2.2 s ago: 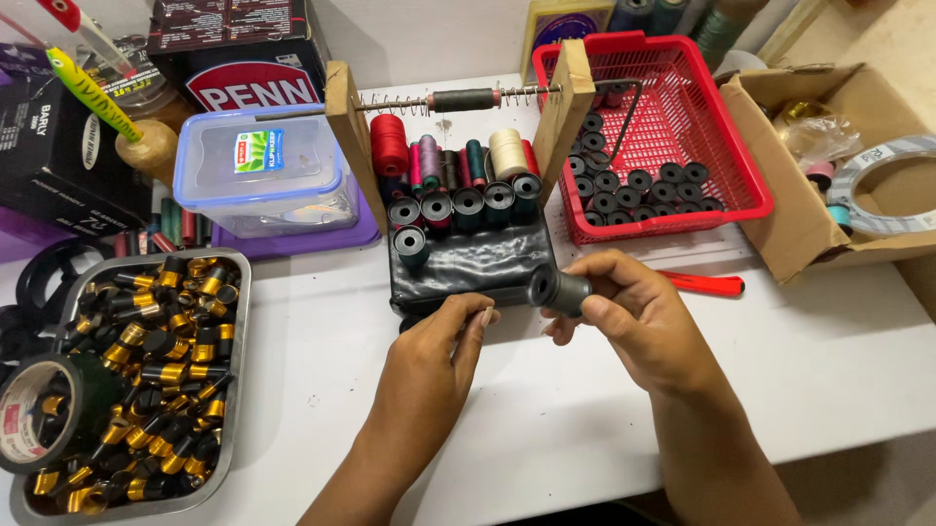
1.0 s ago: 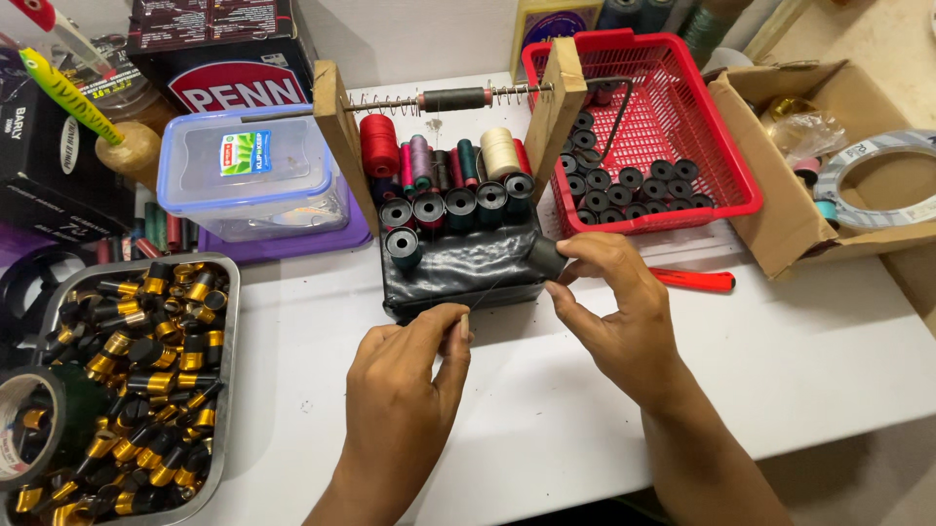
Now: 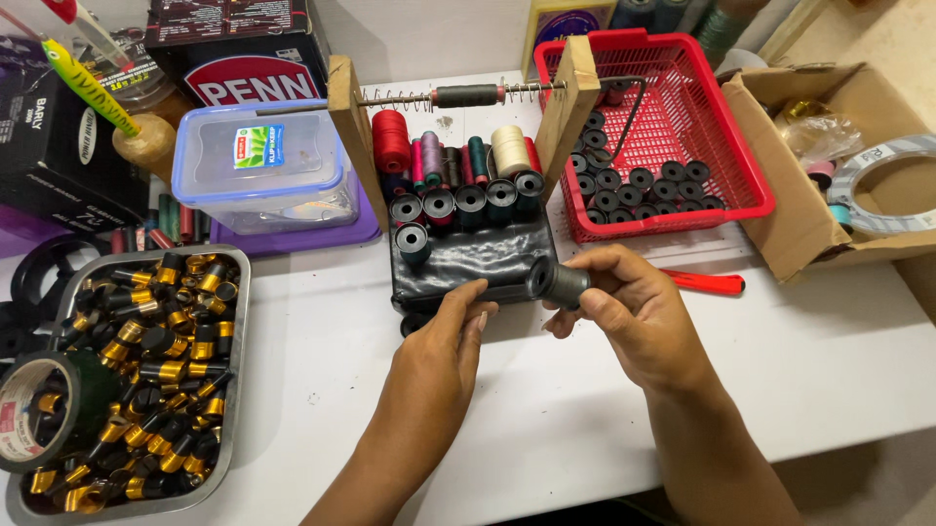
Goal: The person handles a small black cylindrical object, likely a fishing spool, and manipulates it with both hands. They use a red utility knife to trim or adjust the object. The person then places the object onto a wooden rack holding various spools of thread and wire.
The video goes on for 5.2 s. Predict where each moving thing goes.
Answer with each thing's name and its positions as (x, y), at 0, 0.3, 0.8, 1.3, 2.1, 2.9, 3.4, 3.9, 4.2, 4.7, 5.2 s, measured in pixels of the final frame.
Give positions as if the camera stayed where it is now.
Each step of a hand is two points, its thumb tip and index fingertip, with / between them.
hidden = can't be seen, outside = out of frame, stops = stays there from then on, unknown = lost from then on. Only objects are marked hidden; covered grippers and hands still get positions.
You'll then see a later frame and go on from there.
black spool wound with dark thread: (559, 283) (556, 302) (513, 339) (533, 286) (550, 274) (545, 289) (527, 309) (522, 307) stops
left hand: (479, 323)/(485, 285) (479, 323)/(487, 285) (435, 302)/(437, 289) (471, 330)/(473, 326) (492, 334)/(491, 336) (508, 334)/(503, 320) (520, 336)/(516, 293) (507, 319)/(515, 300) (507, 321)/(515, 302) (508, 322)/(518, 304) (497, 315)/(521, 293)
right hand: (587, 295)/(569, 268) (586, 315)/(566, 287) (531, 360)/(521, 332) (542, 317)/(543, 277) (559, 304)/(576, 265) (572, 292)/(555, 285) (555, 300)/(534, 295) (513, 341)/(539, 280) (526, 333)/(525, 296) (524, 337)/(529, 297) (538, 330)/(546, 286)

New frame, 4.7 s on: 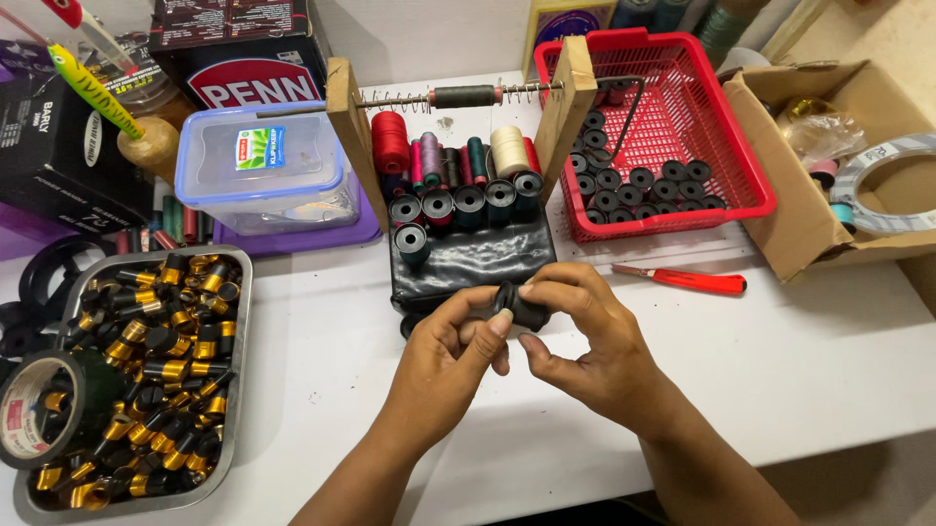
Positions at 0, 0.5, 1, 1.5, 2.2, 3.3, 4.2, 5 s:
black spool wound with dark thread: (522, 305) (524, 298) (519, 299) (518, 301) (538, 284) (519, 375) (539, 277) (547, 282)
left hand: (507, 320)/(518, 303) (495, 313)/(521, 291) (500, 312)/(511, 298) (499, 312)/(508, 308) (511, 323)/(518, 333) (451, 295)/(459, 276) (488, 334)/(490, 334) (512, 333)/(505, 310)
right hand: (523, 335)/(528, 295) (537, 328)/(544, 284) (534, 325)/(529, 289) (530, 332)/(529, 284) (552, 309)/(561, 273) (537, 388)/(533, 361) (546, 307)/(556, 275) (559, 311)/(570, 273)

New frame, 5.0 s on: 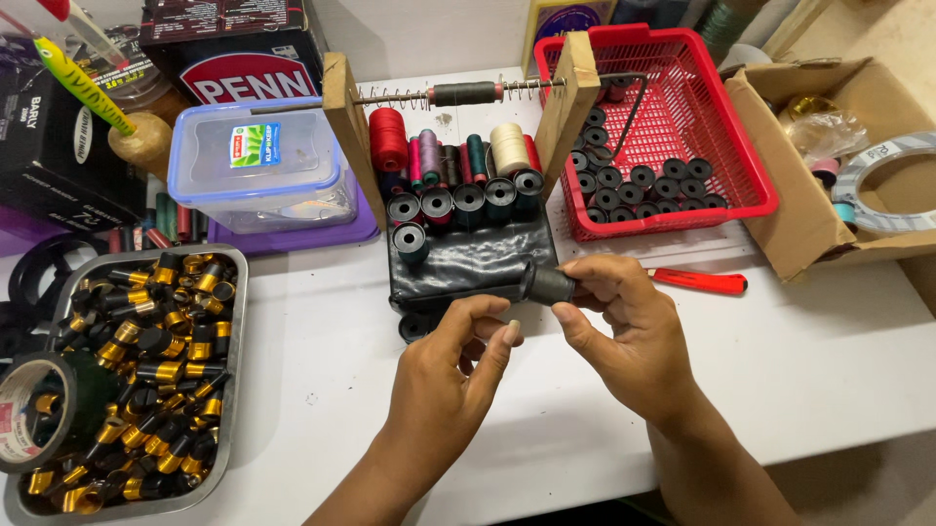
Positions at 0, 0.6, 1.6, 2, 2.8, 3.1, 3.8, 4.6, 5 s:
black spool wound with dark thread: (547, 283) (538, 305) (521, 309) (536, 305) (525, 304) (542, 290) (530, 319) (543, 277) (546, 268)
left hand: (512, 335)/(505, 312) (524, 341)/(518, 286) (509, 328)/(505, 300) (525, 338)/(520, 301) (519, 332)/(508, 290) (522, 337)/(510, 285) (526, 346)/(520, 294) (509, 323)/(512, 326) (513, 323)/(518, 332)
right hand: (560, 314)/(571, 275) (558, 332)/(564, 294) (527, 345)/(539, 292) (552, 318)/(550, 293) (535, 338)/(540, 290) (560, 307)/(550, 284) (553, 304)/(535, 320) (550, 307)/(558, 268) (549, 296)/(563, 265)

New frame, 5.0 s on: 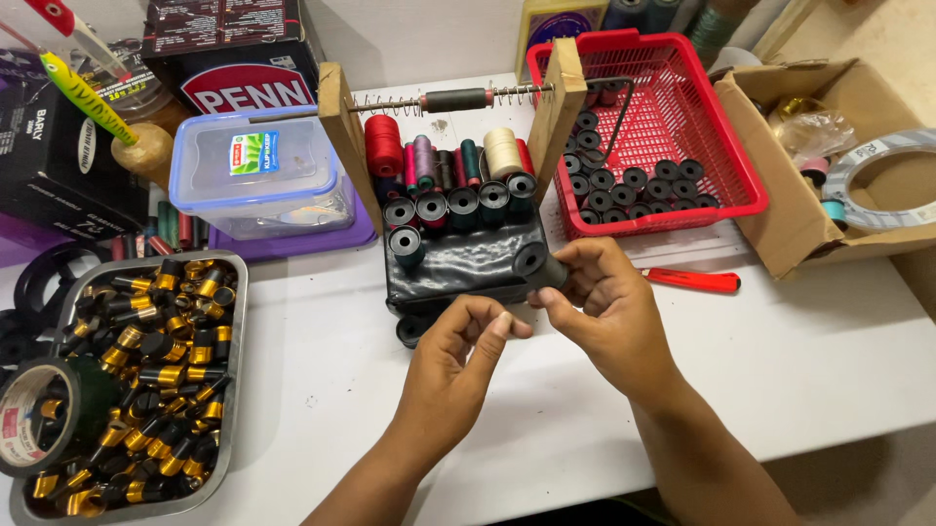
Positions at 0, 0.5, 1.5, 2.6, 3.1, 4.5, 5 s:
black spool wound with dark thread: (540, 267) (533, 275) (533, 288) (523, 324) (519, 324) (486, 330) (495, 324)
left hand: (507, 321)/(513, 330) (489, 309)/(501, 328) (508, 337)/(517, 351) (487, 310)/(499, 315) (496, 316)/(512, 322) (485, 259)/(499, 278) (475, 186)/(491, 207)
right hand: (542, 295)/(556, 264) (539, 299)/(536, 264) (533, 301)/(547, 283) (536, 335)/(527, 299) (541, 335)/(528, 296) (504, 350)/(498, 307) (512, 342)/(504, 300)

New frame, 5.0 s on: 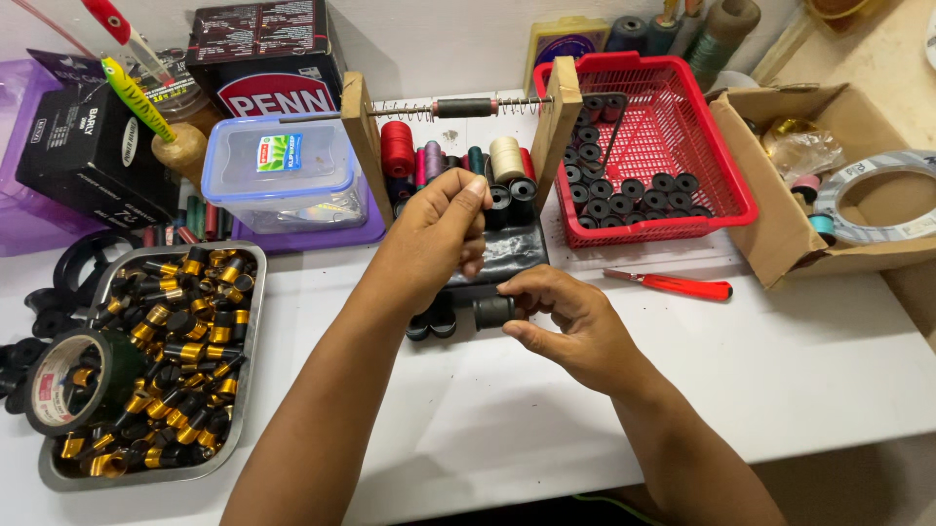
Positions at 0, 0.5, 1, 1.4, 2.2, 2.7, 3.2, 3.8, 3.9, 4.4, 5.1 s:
black spool wound with dark thread: (494, 311) (494, 315) (488, 329) (480, 357) (472, 391) (477, 405) (486, 402) (492, 391) (493, 386) (507, 371) (506, 422)
red utility knife: (677, 285) (677, 285) (677, 285) (677, 285) (677, 285) (665, 300) (580, 340) (543, 364) (545, 364) (566, 357) (703, 303)
left hand: (480, 182)/(494, 202) (476, 179)/(490, 204) (471, 200)/(489, 215) (377, 290)/(380, 268) (475, 399)/(476, 375) (482, 412)/(482, 392) (495, 414)/(491, 389) (500, 404)/(486, 361) (502, 400)/(479, 317) (517, 385)/(517, 355) (516, 444)/(481, 339)
right hand: (510, 328)/(504, 289) (504, 330)/(500, 292) (502, 345)/(493, 307) (489, 375)/(484, 339) (576, 341)/(587, 301) (669, 311)/(669, 304) (588, 345)/(577, 333) (563, 359)/(547, 356) (571, 361)/(554, 357) (585, 355)/(573, 348) (696, 309)/(706, 285)

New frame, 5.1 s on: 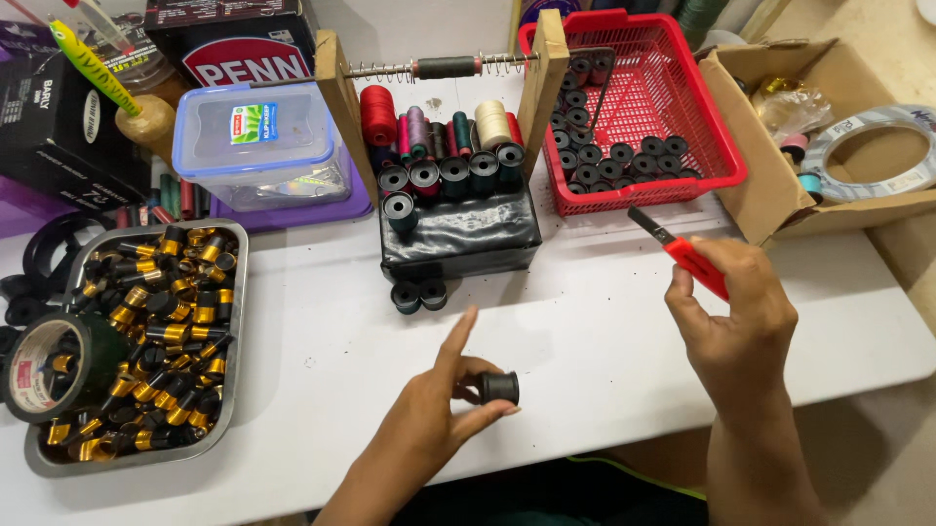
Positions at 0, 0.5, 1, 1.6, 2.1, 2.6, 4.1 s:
black spool wound with dark thread: (499, 389) (451, 380) (461, 295) stops
red utility knife: (692, 262) (644, 264) (630, 274) (631, 275) (630, 274) (630, 275) (649, 279)
left hand: (508, 410)/(471, 308) (467, 399)/(455, 370) (464, 309)/(470, 272) (472, 307)/(469, 306) (466, 305)/(458, 309) (427, 311)/(401, 274) (413, 320)/(363, 282)
right hand: (686, 269)/(695, 243) (646, 282)/(644, 257) (636, 285)/(633, 267) (634, 285)/(632, 268) (635, 286)/(632, 268) (634, 286)/(635, 263) (462, 293)/(457, 293)

